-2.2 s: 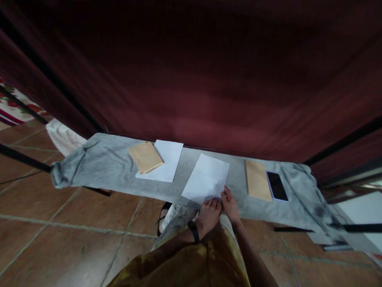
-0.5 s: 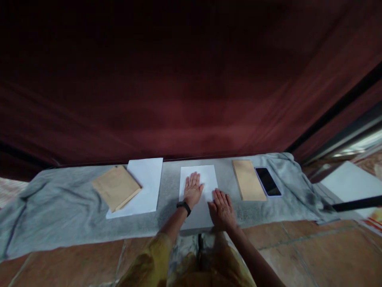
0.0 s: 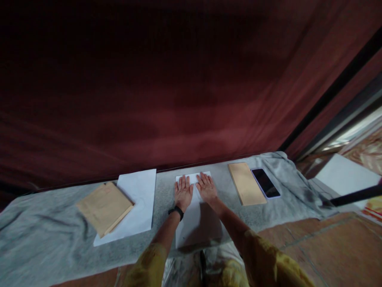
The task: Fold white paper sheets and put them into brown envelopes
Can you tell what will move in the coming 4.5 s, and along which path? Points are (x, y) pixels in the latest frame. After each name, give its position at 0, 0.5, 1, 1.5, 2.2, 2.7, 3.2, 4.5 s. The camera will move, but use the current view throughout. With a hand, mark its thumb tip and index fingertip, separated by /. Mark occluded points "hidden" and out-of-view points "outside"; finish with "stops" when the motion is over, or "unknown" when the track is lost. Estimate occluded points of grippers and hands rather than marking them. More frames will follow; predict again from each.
left hand: (192, 186)/(189, 178) (186, 187)/(179, 180) (193, 206)/(190, 195) (190, 220)/(184, 207) (202, 241)/(198, 223) (201, 233)/(199, 217) (204, 221)/(197, 207) (185, 185)/(179, 177)
right hand: (198, 184)/(198, 176) (204, 181)/(208, 172) (201, 204)/(200, 194) (209, 213)/(210, 200) (218, 218)/(218, 206) (213, 208)/(214, 197) (210, 218)/(207, 206) (201, 196)/(201, 185)

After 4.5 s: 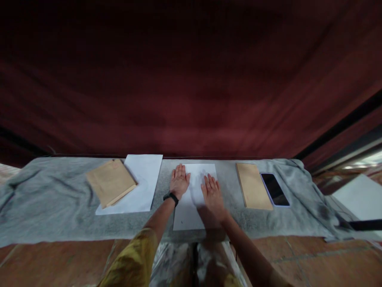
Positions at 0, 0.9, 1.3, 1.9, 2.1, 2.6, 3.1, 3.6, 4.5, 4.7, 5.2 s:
left hand: (188, 175)/(184, 167) (189, 175)/(183, 167) (189, 179)/(185, 171) (188, 205)/(182, 192) (189, 206)/(182, 193) (206, 223)/(204, 206) (206, 235)/(203, 214) (206, 235)/(204, 213) (200, 200)/(197, 186) (194, 197)/(190, 184) (199, 190)/(198, 180)
right hand: (203, 188)/(205, 179) (209, 179)/(213, 171) (204, 199)/(205, 187) (204, 198)/(207, 187) (199, 207)/(200, 196) (207, 215)/(207, 201) (207, 217)/(208, 202) (215, 220)/(217, 203) (208, 216)/(209, 203) (205, 203)/(205, 191) (204, 189)/(205, 179)

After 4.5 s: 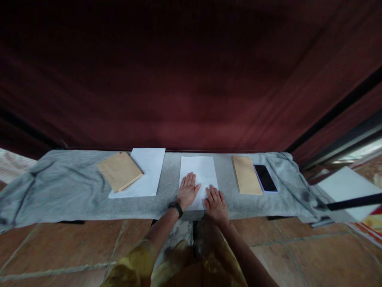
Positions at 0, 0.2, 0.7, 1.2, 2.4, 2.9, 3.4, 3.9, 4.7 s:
left hand: (199, 187)/(196, 176) (194, 184)/(190, 174) (198, 179)/(197, 171) (194, 166)/(192, 159) (189, 164)/(183, 158) (189, 181)/(189, 171) (188, 192)/(183, 182) (202, 202)/(200, 190) (185, 178)/(181, 181)
right hand: (206, 200)/(207, 189) (204, 189)/(204, 180) (203, 178)/(203, 169) (203, 177)/(203, 168) (206, 163)/(210, 157) (202, 170)/(205, 163) (210, 195)/(213, 184) (212, 196)/(215, 185) (215, 177)/(214, 180)

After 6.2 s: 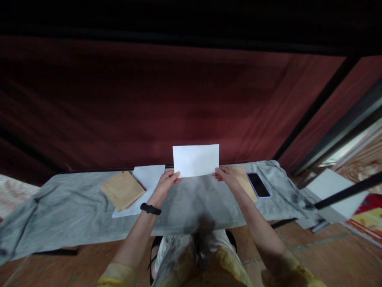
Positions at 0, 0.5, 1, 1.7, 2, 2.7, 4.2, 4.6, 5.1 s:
white paper sheet: (196, 161) (198, 197) (200, 204) (199, 197) stops
left hand: (181, 173)/(176, 178) (184, 212)/(185, 213) (185, 219)/(188, 215) (184, 207)/(182, 212) (184, 208)/(181, 206) (200, 203)/(198, 193) (204, 197)/(200, 187) (190, 202)/(184, 192) (191, 203)/(185, 192)
right hand: (215, 168)/(216, 173) (218, 205)/(218, 210) (220, 212)/(218, 210) (218, 204)/(218, 208) (218, 205)/(218, 203) (207, 202)/(207, 192) (210, 196)/(212, 186) (210, 196)/(212, 186) (201, 205)/(203, 194)

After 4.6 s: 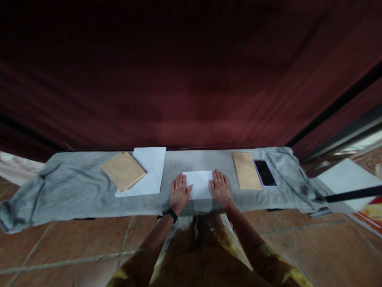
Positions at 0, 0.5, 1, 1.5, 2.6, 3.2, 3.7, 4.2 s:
left hand: (191, 186)/(185, 176) (191, 188)/(185, 177) (205, 202)/(205, 189) (202, 211)/(202, 197) (202, 217)/(204, 201) (197, 209)/(196, 194) (181, 183)/(186, 185) unknown
right hand: (212, 182)/(214, 172) (202, 190)/(204, 179) (211, 193)/(215, 182) (205, 200)/(204, 188) (204, 178)/(203, 172) (204, 173)/(205, 175) (209, 175)/(210, 175) (210, 177)/(210, 178)

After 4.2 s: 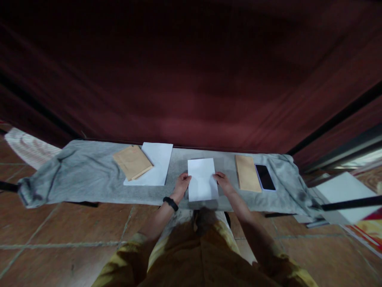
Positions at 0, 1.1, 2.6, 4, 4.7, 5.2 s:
right hand: (212, 175)/(212, 177) (202, 189)/(203, 180) (203, 189)/(204, 179) (206, 198)/(209, 187) (199, 196)/(202, 186) (204, 198)/(207, 188)

